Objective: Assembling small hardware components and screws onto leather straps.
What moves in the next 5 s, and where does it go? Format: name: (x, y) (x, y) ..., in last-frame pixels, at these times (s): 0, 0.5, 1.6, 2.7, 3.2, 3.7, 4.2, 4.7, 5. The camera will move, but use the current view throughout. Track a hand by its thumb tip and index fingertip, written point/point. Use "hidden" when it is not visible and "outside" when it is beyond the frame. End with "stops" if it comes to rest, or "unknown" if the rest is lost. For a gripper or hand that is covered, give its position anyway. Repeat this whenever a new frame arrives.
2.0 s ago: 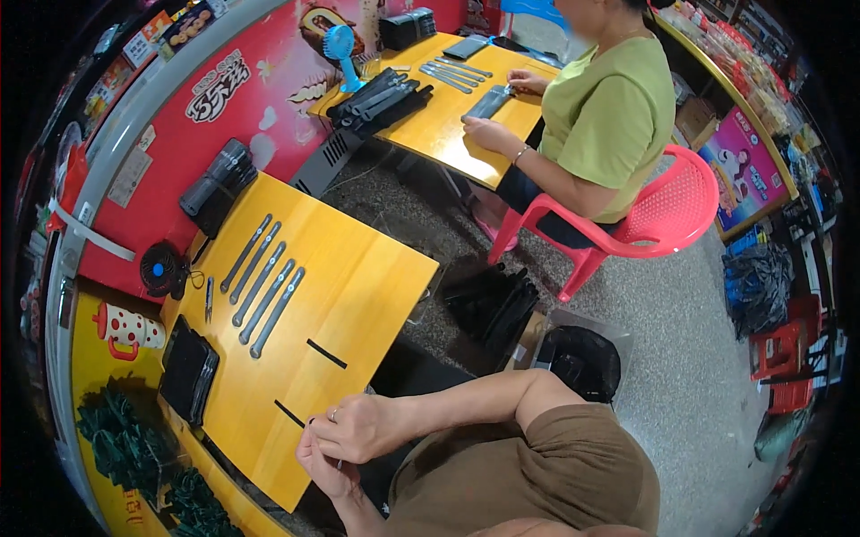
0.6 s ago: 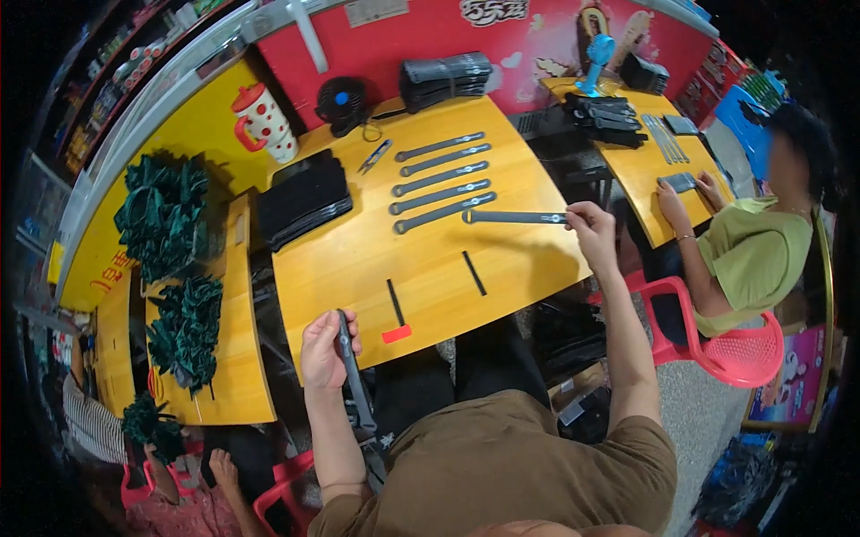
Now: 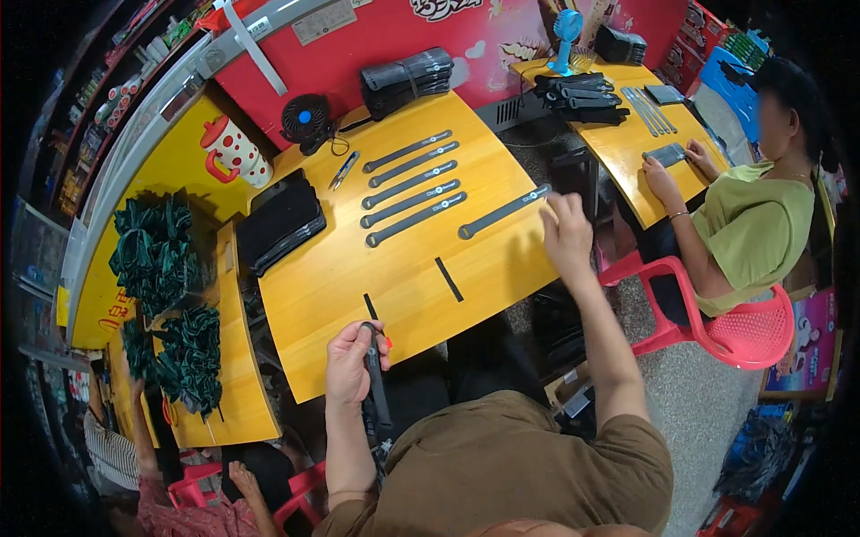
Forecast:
bunch of grey straps: (376, 383) (406, 381) (412, 380) (417, 355) (427, 360) (429, 353) (424, 390) (418, 383) (420, 335)
small thin metal tool: hidden (419, 335) (421, 337) (428, 344) (436, 367) (431, 363) (430, 355) (430, 346) hidden
left hand: (364, 325)/(379, 325) (395, 329)/(410, 328) (400, 330)/(415, 332) (418, 344)/(426, 349) (424, 363)/(415, 369) (424, 356)/(421, 349) (415, 342)/(428, 337) (411, 346)/(418, 337) (419, 334)/(426, 322)
right hand: (541, 215)/(545, 204) (432, 343)/(427, 336) (430, 344)/(424, 341) (441, 354)/(438, 350) (452, 358)/(448, 351) (438, 359)/(443, 355) (433, 356)/(436, 349) (436, 353)/(442, 345) (437, 344)/(437, 332)

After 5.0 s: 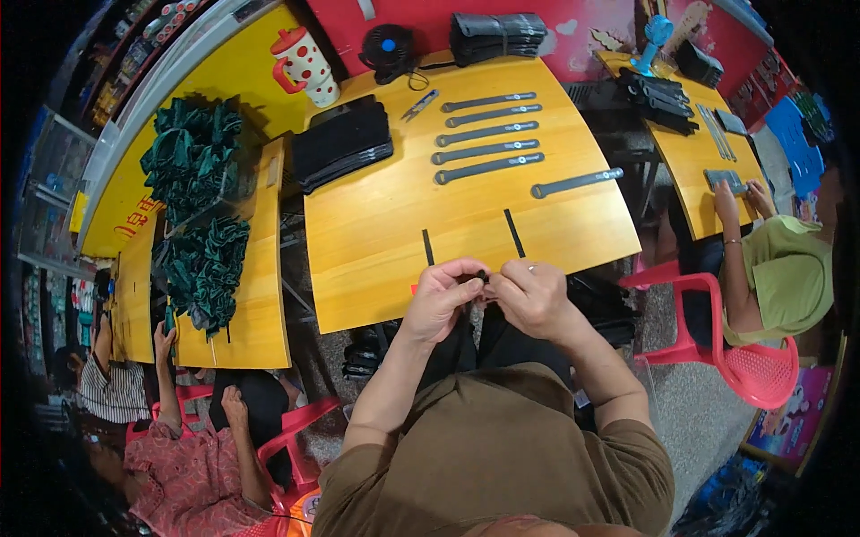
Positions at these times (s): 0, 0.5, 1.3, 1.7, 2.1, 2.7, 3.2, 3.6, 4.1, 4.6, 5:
bunch of grey straps: (476, 285) (487, 258) (410, 264) (394, 262) (350, 256) (332, 262) (332, 262) (332, 262) (332, 262) (333, 250) (392, 305)
grey strap with white logo: hidden hidden (410, 316) (398, 293) (406, 320) (473, 315) (585, 247) (583, 209) stops
left hand: (479, 282)/(487, 273) (491, 258)/(503, 251) (386, 219)/(407, 231) (367, 232)/(393, 231) (294, 210)/(313, 211) (381, 224)/(378, 205) (550, 257)/(557, 252) (553, 216)/(551, 211) (498, 215)/(497, 214) (332, 244)/(321, 245) (384, 265)/(393, 256)
right hand: (494, 296)/(500, 284) (501, 276)/(506, 277) (440, 319)/(443, 319) (430, 297)/(428, 289) (486, 341)/(485, 337) (552, 325)/(563, 319) (636, 230)/(633, 243) (620, 188)/(626, 199) (630, 191)/(633, 190) (633, 190)/(637, 189) (482, 313)/(475, 304)

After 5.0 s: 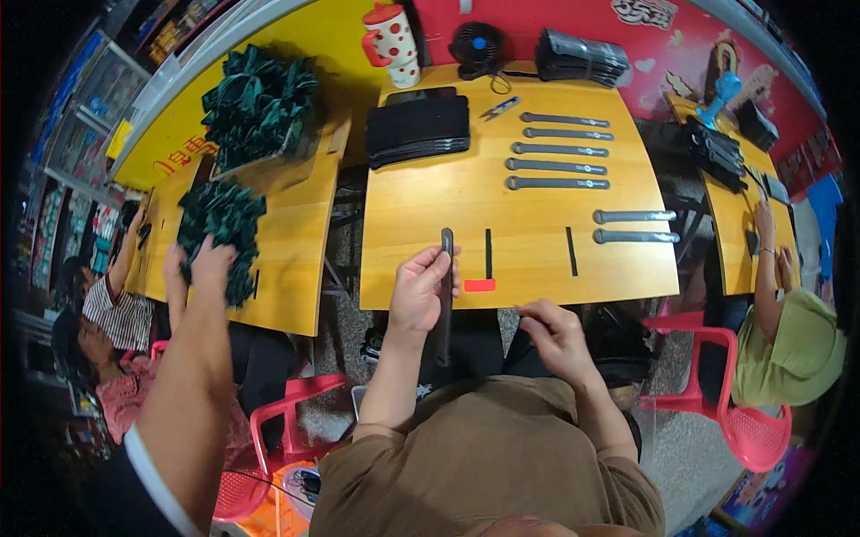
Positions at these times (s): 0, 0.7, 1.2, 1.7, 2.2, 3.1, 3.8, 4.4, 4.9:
bunch of grey straps: (445, 295) (480, 310) (483, 293) (494, 287) (495, 288) (487, 320) (487, 320) (501, 284) (500, 282)
small thin metal tool: hidden (497, 278) (503, 281) (506, 296) (508, 293) (515, 281) (515, 287) stops
left hand: (445, 255)/(454, 248) (478, 272)/(491, 271) (485, 277)/(495, 279) (496, 292)/(500, 297) (496, 294)/(500, 299) (497, 274)/(509, 282) (500, 278)/(506, 288) (504, 287)/(507, 297) (504, 290)/(501, 303)
right hand: (527, 321)/(523, 311) (505, 292)/(501, 284) (514, 298)/(506, 283) (515, 308)/(509, 287) (516, 296)/(524, 298) (526, 298)/(523, 287) (527, 304)/(523, 291) (525, 312)/(524, 291) (523, 302)/(520, 289)

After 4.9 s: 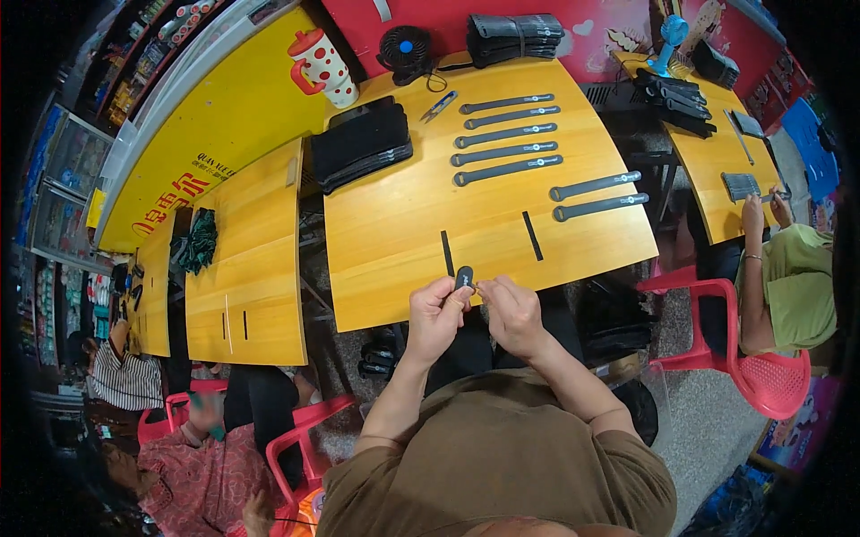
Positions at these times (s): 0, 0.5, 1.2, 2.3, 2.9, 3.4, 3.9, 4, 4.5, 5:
bunch of grey straps: (462, 282) (463, 282) (476, 287) (449, 324) (449, 325) (452, 287) (462, 280) (463, 281) (473, 294) (417, 319)
small thin metal tool: (477, 287) (479, 283) (494, 292) (468, 283) (467, 281) (467, 286) (475, 284) hidden hidden hidden
left hand: (468, 289)/(468, 303) (460, 298)/(462, 297) (461, 303)/(464, 283) (449, 279)/(469, 274) (450, 280)/(470, 277) (453, 283)/(462, 291) (463, 287)/(468, 296) (464, 287)/(471, 291) (467, 300)/(467, 311) (412, 323)/(413, 332)
right hand: (490, 297)/(483, 285) (490, 292)/(484, 283) (492, 292)/(488, 288) (480, 295)/(473, 284) (481, 299)/(475, 283) (477, 304)/(479, 294) (477, 291)/(478, 285) (481, 291)/(483, 291) (477, 305)/(474, 313) (664, 291)/(658, 300)

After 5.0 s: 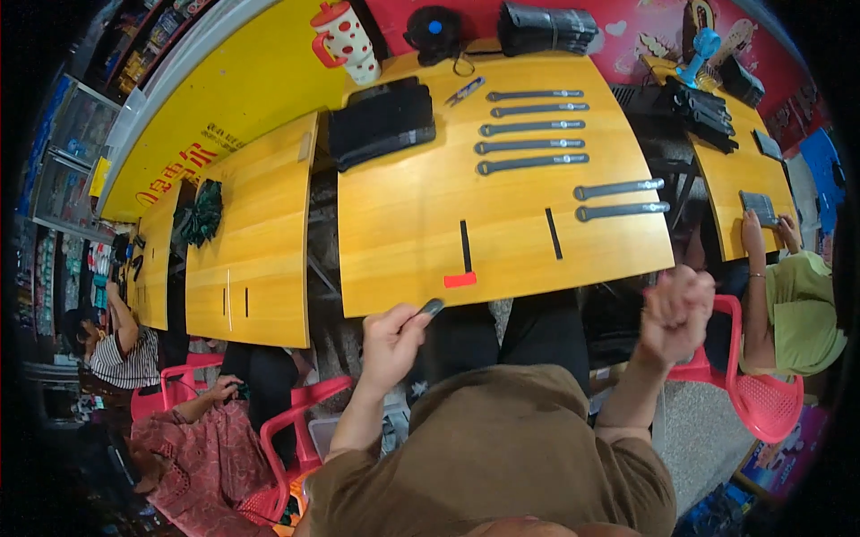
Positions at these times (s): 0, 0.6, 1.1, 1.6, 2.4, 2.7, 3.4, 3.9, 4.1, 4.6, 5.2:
bunch of grey straps: (429, 310) (477, 289) (474, 319) (463, 320) (343, 278) (473, 298) (543, 292) (520, 301) (494, 312) (475, 318) (477, 316)
grey strap with white logo: hidden hidden hidden hidden (615, 261) (619, 287) (610, 228) (629, 230) stops
small thin metal tool: hidden hidden hidden hidden hidden hidden (668, 214) (585, 254) (532, 278) (494, 283) (494, 281)
left hand: (424, 314)/(424, 323) (475, 298)/(481, 291) (469, 282)/(483, 286) (464, 263)/(477, 278) (314, 191)/(324, 206) (483, 220)/(496, 242) (567, 222)/(579, 238) (539, 242)/(551, 254) (509, 258)/(519, 260) (474, 268)/(484, 275) (475, 267)/(484, 275)
right hand: (682, 303)/(676, 312) (495, 293)/(494, 278) (481, 295)/(476, 287) (473, 287)/(467, 281) (677, 335)/(681, 334) (690, 267)/(693, 259) (660, 218)/(663, 213) (603, 275)/(600, 265) (537, 292)/(534, 276) (503, 294)/(496, 280) (503, 293)/(496, 278)

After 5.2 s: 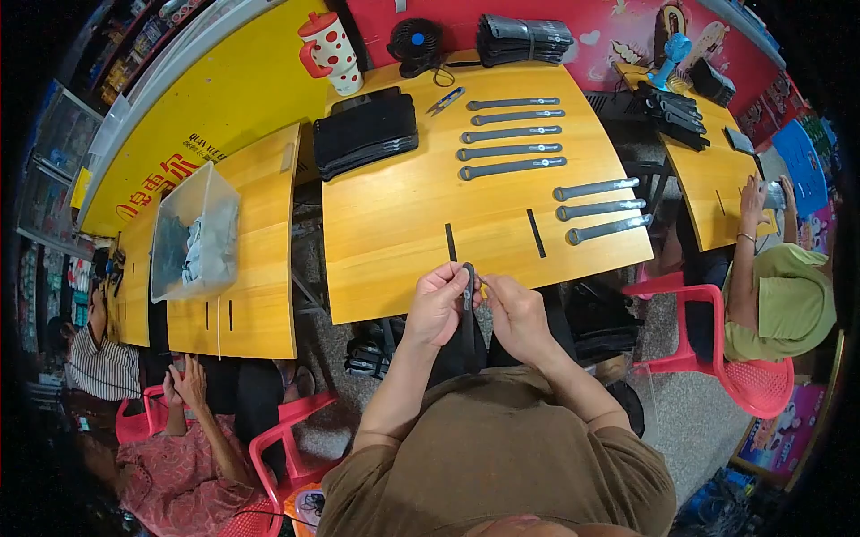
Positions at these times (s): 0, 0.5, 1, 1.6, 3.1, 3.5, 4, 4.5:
bunch of grey straps: (468, 315) (465, 308) (466, 282) (464, 284) (455, 300) (445, 309) (427, 311) (416, 323)
left hand: (464, 269)/(472, 275) (464, 273)/(471, 277) (469, 279)/(472, 289) (467, 283)/(466, 289) (464, 295)/(468, 284) (446, 279)/(457, 290) (427, 274)/(434, 284) (424, 281)/(430, 292)
right hand: (492, 292)/(484, 278) (493, 298)/(486, 284) (491, 301)/(484, 288) (483, 293)/(481, 286) (477, 296)/(488, 296) (456, 299)/(465, 294) (438, 290)/(452, 286) (436, 293)/(447, 287)

